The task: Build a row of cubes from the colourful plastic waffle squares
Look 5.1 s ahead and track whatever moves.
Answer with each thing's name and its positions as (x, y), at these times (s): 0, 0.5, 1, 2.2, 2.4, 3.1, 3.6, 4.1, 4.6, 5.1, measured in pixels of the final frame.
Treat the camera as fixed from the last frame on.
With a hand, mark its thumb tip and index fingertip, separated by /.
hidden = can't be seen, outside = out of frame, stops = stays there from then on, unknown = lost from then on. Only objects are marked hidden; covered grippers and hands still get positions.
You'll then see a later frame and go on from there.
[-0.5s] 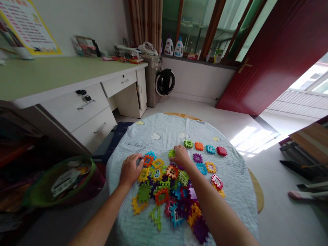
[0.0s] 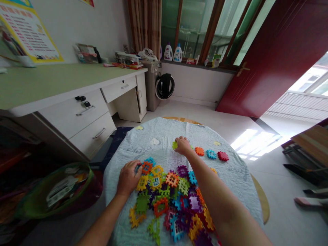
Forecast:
orange waffle square: (146, 167) (146, 167) (146, 167) (146, 167) (146, 167) (146, 170) (154, 172) (161, 175) (169, 177) (169, 177)
blue waffle square: (150, 162) (150, 162) (150, 162) (150, 162) (150, 162) (147, 165) (168, 169) (159, 173) stops
right hand: (176, 149)/(175, 142) (174, 152)/(173, 145) (187, 143)/(188, 136) (175, 151)/(174, 146) (174, 152)/(173, 143) (152, 164)/(149, 162) (167, 165)/(166, 165) (165, 179)/(164, 172) (198, 183)/(192, 168) (203, 178)/(203, 168)

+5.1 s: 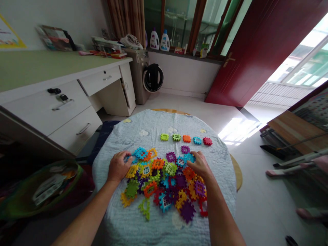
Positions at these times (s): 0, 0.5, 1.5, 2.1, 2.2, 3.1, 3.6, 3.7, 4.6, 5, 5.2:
blue waffle square with white window: (181, 161) (182, 159) (179, 156) (170, 156) (171, 155) (180, 148) (178, 157) (179, 155) (166, 145) (153, 136) (153, 136)
right hand: (188, 161)/(189, 153) (182, 164)/(182, 153) (177, 160)/(177, 152) (173, 154)/(170, 156) (174, 150)/(170, 151) (178, 152)/(180, 146) (175, 160)/(180, 154) (177, 158)/(181, 152) (165, 150)/(167, 143) (153, 141)/(155, 134) (152, 141)/(155, 134)

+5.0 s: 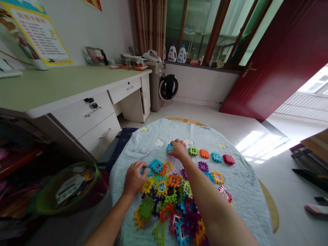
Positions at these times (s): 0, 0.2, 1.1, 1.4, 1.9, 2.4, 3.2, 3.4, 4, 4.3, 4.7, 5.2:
right hand: (169, 153)/(171, 145) (168, 153)/(170, 144) (190, 159)/(192, 149) (201, 174)/(201, 166) (169, 153)/(169, 147) (168, 153)/(169, 144) (231, 193)/(229, 190) (232, 192)/(229, 191) (226, 191)/(225, 191) (225, 195)/(223, 191) (207, 218)/(194, 197) (209, 185)/(204, 178)

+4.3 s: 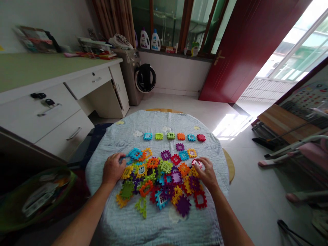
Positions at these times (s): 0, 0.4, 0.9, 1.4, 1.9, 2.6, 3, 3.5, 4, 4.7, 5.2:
purple waffle square: (180, 147) (180, 147) (180, 147) (180, 147) (181, 146) (179, 146) (170, 140) (134, 136) stops
right hand: (195, 164)/(194, 162) (181, 184)/(171, 172) (183, 160)/(179, 155) (177, 166)/(179, 159) (183, 151)/(180, 142) (181, 151)/(179, 145) (169, 145)/(171, 140) (133, 141)/(137, 134) (135, 142)/(137, 135) (165, 139)/(165, 134) (204, 171)/(202, 169)

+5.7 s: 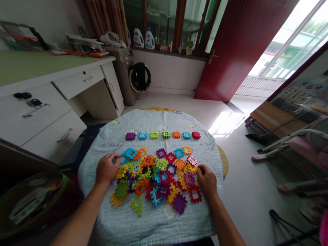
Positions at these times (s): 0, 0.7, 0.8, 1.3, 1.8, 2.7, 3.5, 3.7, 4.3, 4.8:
solid green waffle square: hidden hidden hidden hidden hidden hidden hidden (158, 164) (159, 171) (158, 172)
red waffle square with white window: (192, 161) (192, 161) (192, 161) (193, 161) (200, 157) (193, 158) stops
right hand: (199, 168)/(197, 168) (196, 171)/(194, 167) (196, 169)/(195, 168) (190, 162)/(193, 157) (198, 158)/(199, 154) (169, 176)/(163, 167) (171, 162)/(168, 152) (156, 168)/(156, 158) (158, 176)/(158, 171) (157, 181)/(156, 168)

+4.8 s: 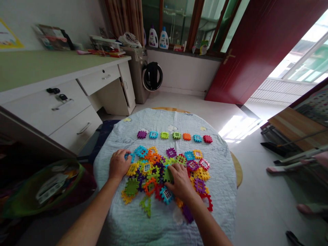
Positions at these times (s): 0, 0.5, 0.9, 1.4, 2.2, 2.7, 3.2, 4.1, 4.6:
solid green waffle square: (168, 174) (182, 159) (180, 160) (180, 145) (176, 134) stops
left hand: (128, 156)/(130, 154) (129, 156)/(130, 154) (129, 156)/(130, 155) (129, 156)/(130, 154) (128, 156)/(130, 154) (127, 156)/(130, 153) (128, 155)/(130, 153) (130, 152)/(141, 143) (139, 155)/(144, 146)
right hand: (167, 184)/(166, 170) (182, 163)/(183, 153) (179, 165)/(181, 159) (180, 150)/(180, 142) (177, 140)/(176, 131) (201, 148)/(202, 143) (214, 162)/(214, 162) stops

